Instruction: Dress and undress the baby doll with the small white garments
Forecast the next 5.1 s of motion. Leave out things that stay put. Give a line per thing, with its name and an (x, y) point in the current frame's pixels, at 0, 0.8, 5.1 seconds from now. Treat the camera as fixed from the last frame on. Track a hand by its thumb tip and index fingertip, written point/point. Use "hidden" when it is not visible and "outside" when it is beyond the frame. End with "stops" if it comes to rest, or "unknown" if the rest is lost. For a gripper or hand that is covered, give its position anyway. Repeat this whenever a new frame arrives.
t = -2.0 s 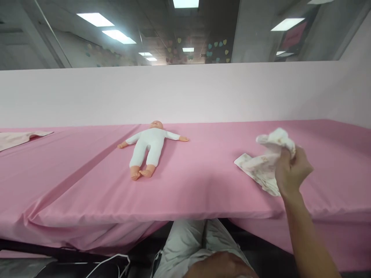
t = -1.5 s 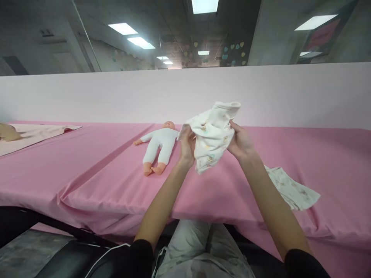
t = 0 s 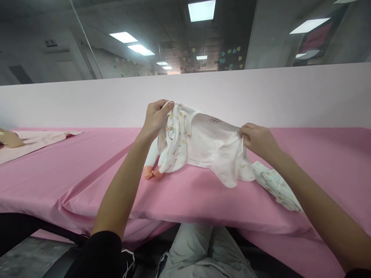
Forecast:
baby doll: (155, 151) (155, 151) (174, 136)
white patterned baby shirt: (204, 144) (213, 166) (206, 158)
left hand: (176, 103)/(176, 110) (202, 146)/(209, 143) (167, 132)/(168, 135)
right hand: (248, 137)/(240, 140) (241, 119)/(230, 121) (205, 143)/(201, 147)

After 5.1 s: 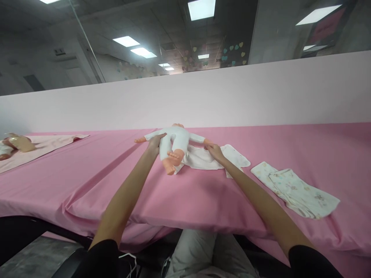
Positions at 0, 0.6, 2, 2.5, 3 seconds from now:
baby doll: (175, 137) (212, 145) (208, 155) (209, 156) (215, 158)
white patterned baby shirt: (204, 158) (204, 158) (188, 162) (184, 163) hidden
left hand: (167, 133)/(168, 136) (202, 149)/(202, 148) (181, 159)/(183, 156) (185, 159)/(183, 159) unknown
right hand: (207, 143)/(203, 147) (222, 136)/(213, 141) (207, 141)/(203, 140) (184, 153)/(181, 149) (192, 139)/(195, 134)

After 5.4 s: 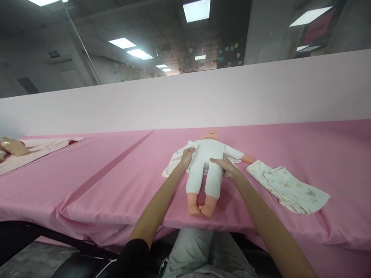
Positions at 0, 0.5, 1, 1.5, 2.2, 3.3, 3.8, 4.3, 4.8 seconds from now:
baby doll: (208, 156) (202, 159) stops
white patterned baby shirt: (184, 156) (179, 157) (187, 156) (194, 156) stops
left hand: (195, 148)/(196, 150) (195, 147)/(197, 148) (218, 153)/(222, 149) (218, 150)/(218, 146) (218, 149)/(219, 144) (225, 152)/(221, 145) (225, 154)/(222, 146) (221, 150)/(226, 142) (222, 149)/(230, 137)
right hand: (210, 159)/(215, 153) (204, 164)/(207, 154) unknown

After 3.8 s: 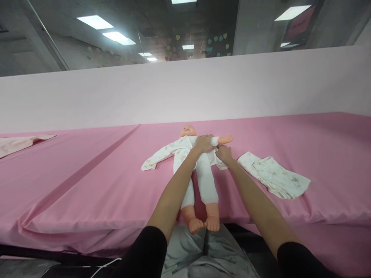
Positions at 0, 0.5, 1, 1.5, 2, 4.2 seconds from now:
white patterned baby shirt: (184, 150) (185, 149) (185, 149) (185, 149) hidden (194, 149)
left hand: (216, 148)/(213, 140) (213, 144)/(217, 136) (213, 142)/(221, 131) stops
right hand: (216, 151)/(216, 150) (227, 140)/(227, 141) (217, 151)/(221, 147) (211, 147)/(213, 150) unknown

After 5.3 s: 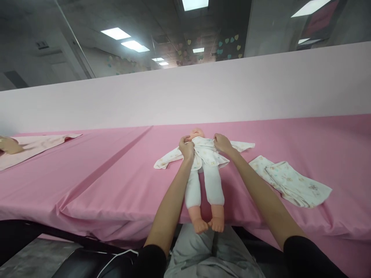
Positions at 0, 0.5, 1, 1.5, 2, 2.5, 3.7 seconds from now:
left hand: (192, 145)/(190, 137) (200, 147)/(198, 141) (193, 150)/(195, 144) (191, 150)/(194, 146) (187, 149)/(188, 149) (195, 150)/(192, 144) (188, 152)/(189, 150)
right hand: (217, 140)/(213, 141) (198, 142)/(196, 143) (196, 140)/(198, 143) (201, 140)/(203, 140) (209, 144)/(214, 146) (208, 141)/(213, 139) (218, 152)/(218, 156)

